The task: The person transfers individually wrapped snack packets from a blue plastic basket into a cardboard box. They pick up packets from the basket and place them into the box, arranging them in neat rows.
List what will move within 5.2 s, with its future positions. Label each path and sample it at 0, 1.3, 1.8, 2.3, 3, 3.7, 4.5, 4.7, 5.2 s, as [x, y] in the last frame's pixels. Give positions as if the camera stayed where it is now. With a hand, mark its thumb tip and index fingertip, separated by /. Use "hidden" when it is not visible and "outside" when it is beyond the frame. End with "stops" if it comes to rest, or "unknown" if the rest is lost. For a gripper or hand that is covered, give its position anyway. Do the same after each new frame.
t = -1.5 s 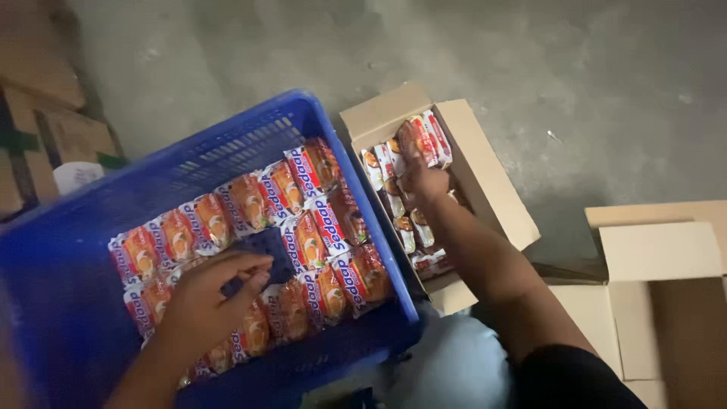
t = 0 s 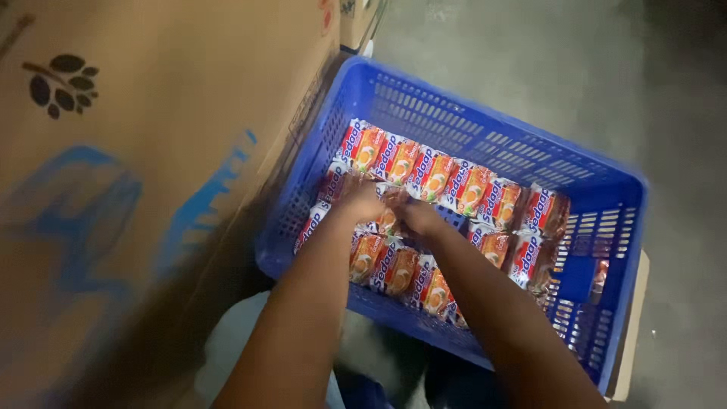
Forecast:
orange-red noodle packet: [387, 211] outside [589, 306] [584, 300] [582, 246] [579, 238] stops
red and white Sedaap packet: [337, 184] [337, 184] [337, 184] [337, 184] [337, 184] [410, 230] [474, 270] [475, 276] [529, 238]
left hand: [390, 203]/[374, 198] [491, 271]/[503, 249] [465, 290]/[470, 268] [553, 281]/[552, 268] [671, 327]/[652, 317] [474, 216]/[477, 200] [621, 291]/[620, 289] [614, 300]/[612, 297] [541, 236]/[556, 219]
right hand: [391, 226]/[395, 230] outside [582, 310]/[582, 304] [549, 306]/[571, 297] [554, 251]/[559, 266] [638, 291]/[639, 283] [503, 262]/[498, 260] [516, 272]/[515, 269] [557, 259]/[564, 245]

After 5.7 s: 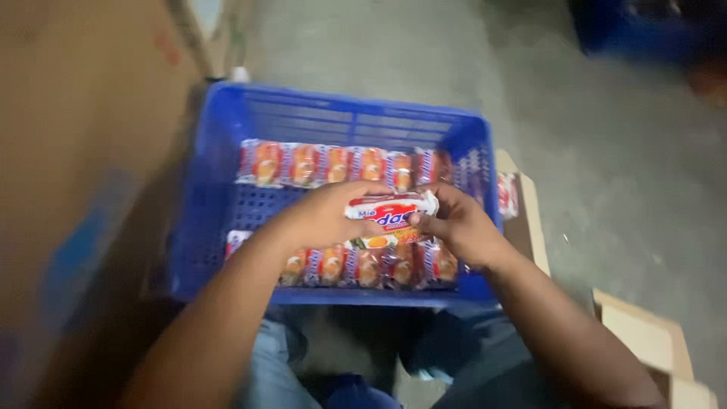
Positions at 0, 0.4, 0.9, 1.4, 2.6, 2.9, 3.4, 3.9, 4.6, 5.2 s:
red and white Sedaap packet: [390, 219] [573, 238] [504, 235] [467, 193] hidden hidden hidden hidden hidden [471, 192]
red and white Sedaap packet: [261, 162] [261, 162] [261, 162] [261, 162] [261, 162] [262, 159] [264, 149] [324, 139] [456, 189] [609, 234]
left hand: [380, 233]/[388, 194] [537, 240]/[559, 213] [519, 209]/[517, 206] [500, 201]/[500, 194] [266, 162]/[255, 175] [264, 172]/[250, 164] [268, 148]/[255, 143] [317, 141]/[322, 108] [446, 200]/[447, 168] [529, 212]/[533, 195]
right hand: [407, 222]/[407, 197] [575, 264]/[580, 233] [497, 254]/[507, 250] [461, 208]/[473, 211] [560, 218]/[563, 191] [426, 213]/[421, 176] [389, 211]/[390, 189] [411, 209]/[413, 180] [471, 192]/[462, 180] [612, 249]/[603, 233]

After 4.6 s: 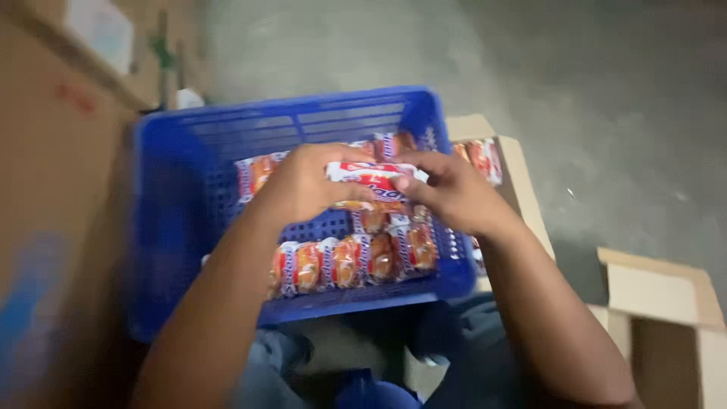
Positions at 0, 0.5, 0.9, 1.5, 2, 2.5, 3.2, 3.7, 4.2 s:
red and white Sedaap packet: [373, 184] [577, 191] [461, 201] [434, 174] [439, 168] [457, 163] stops
red and white Sedaap packet: [257, 176] [257, 176] [257, 176] [257, 176] [257, 176] [257, 176] [257, 176] [250, 175] [295, 188]
left hand: [373, 196]/[372, 159] [474, 187]/[478, 166] [465, 198]/[467, 184] [415, 195]/[413, 182] [432, 198]/[430, 182] [343, 211]/[345, 185] [245, 191]/[247, 180] [255, 182]/[244, 183] [284, 208]/[284, 173]
right hand: [397, 182]/[390, 169] [583, 206]/[574, 188] [458, 217]/[466, 209] [433, 190]/[439, 188] [429, 190]/[438, 180] [474, 171]/[474, 162] [366, 253]/[356, 223] [378, 241]/[373, 211] [373, 239]/[370, 178]

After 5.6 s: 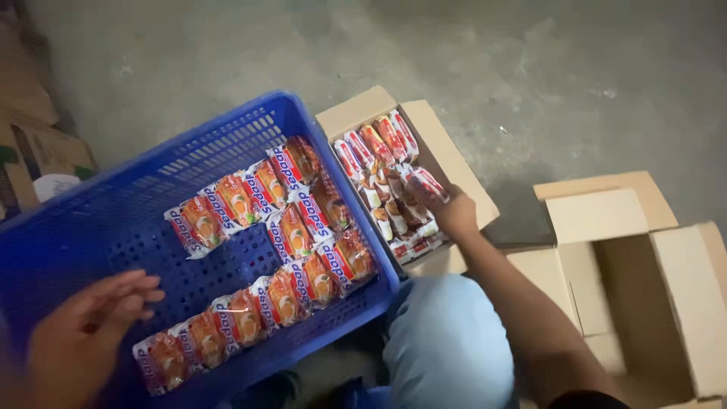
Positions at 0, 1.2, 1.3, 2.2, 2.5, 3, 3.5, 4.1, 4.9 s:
red and white Sedaap packet: [425, 185] [418, 170] [421, 167] [416, 173] stops
red and white Sedaap packet: [195, 225] [195, 225] [195, 225] [193, 227] [201, 224] [177, 294] [216, 326] [490, 204] [401, 181]
left hand: [137, 298]/[145, 275] [335, 282]/[332, 268] [347, 273]/[344, 257] [197, 243]/[188, 245] [206, 239]/[202, 235] [141, 329]/[158, 285] [154, 353]/[180, 321] [352, 248]/[365, 225] [333, 277]/[336, 266]
right hand: [430, 195]/[440, 192] [420, 175]/[422, 192] [417, 179]/[417, 191] [359, 167]/[355, 146] [240, 270]/[244, 243] [210, 321]/[189, 235] [258, 335]/[235, 295] [510, 238]/[515, 216] [400, 196]/[415, 205]

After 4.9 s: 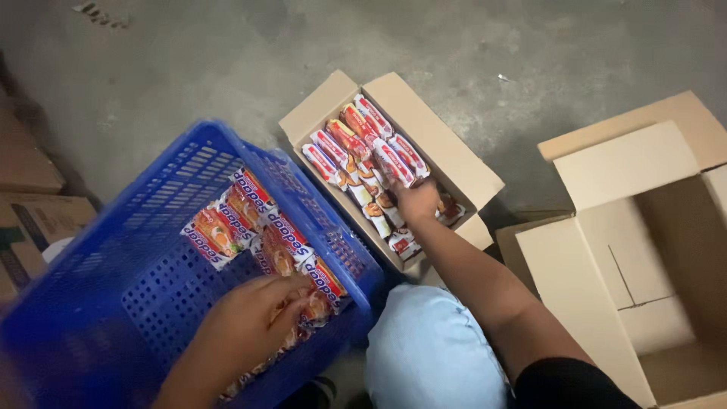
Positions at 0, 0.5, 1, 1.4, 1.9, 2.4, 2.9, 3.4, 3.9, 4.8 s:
red and white Sedaap packet: [252, 193] [252, 193] [252, 193] [252, 193] [249, 182] [221, 198] [158, 358] [165, 343] [464, 155] [375, 170]
left hand: [304, 302]/[311, 287] [279, 315]/[285, 293] [178, 377]/[184, 345] [202, 329]/[210, 318] [247, 191]/[235, 179] [220, 218]/[210, 194] [151, 378]/[128, 355] [146, 361]/[145, 326] [215, 340]/[218, 315] [311, 305]/[315, 288]
right hand: [394, 181]/[414, 186] [395, 179]/[419, 187] [310, 195]/[316, 179] [242, 330]/[256, 304] [275, 344]/[253, 314] [259, 325]/[266, 300] [188, 370]/[158, 339] [190, 375]/[172, 328] [485, 176]/[490, 154] [376, 189]/[404, 184]

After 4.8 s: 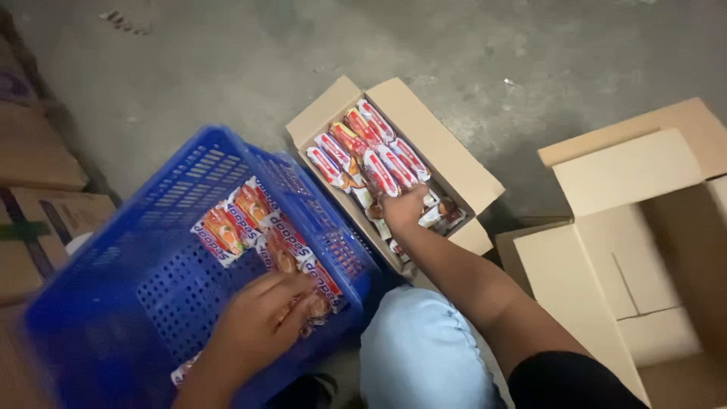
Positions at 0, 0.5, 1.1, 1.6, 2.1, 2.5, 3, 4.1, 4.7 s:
red and white Sedaap packet: [223, 234] [223, 234] [223, 234] [230, 229] [151, 293] [167, 367] [363, 175] [358, 181] [356, 180]
left hand: [310, 302]/[315, 287] [283, 314]/[287, 287] [219, 306]/[218, 308] [235, 237]/[236, 234] [159, 295]/[151, 272] [177, 370]/[176, 338] [199, 351]/[202, 310] [278, 246]/[281, 234] [232, 310]/[236, 291]
right hand: [382, 192]/[410, 188] [383, 196]/[413, 193] [209, 392]/[215, 351] [245, 334]/[246, 303] [199, 322]/[183, 278] [205, 380]/[196, 336] [403, 217]/[380, 160] [370, 208]/[379, 202] [375, 216]/[352, 202]

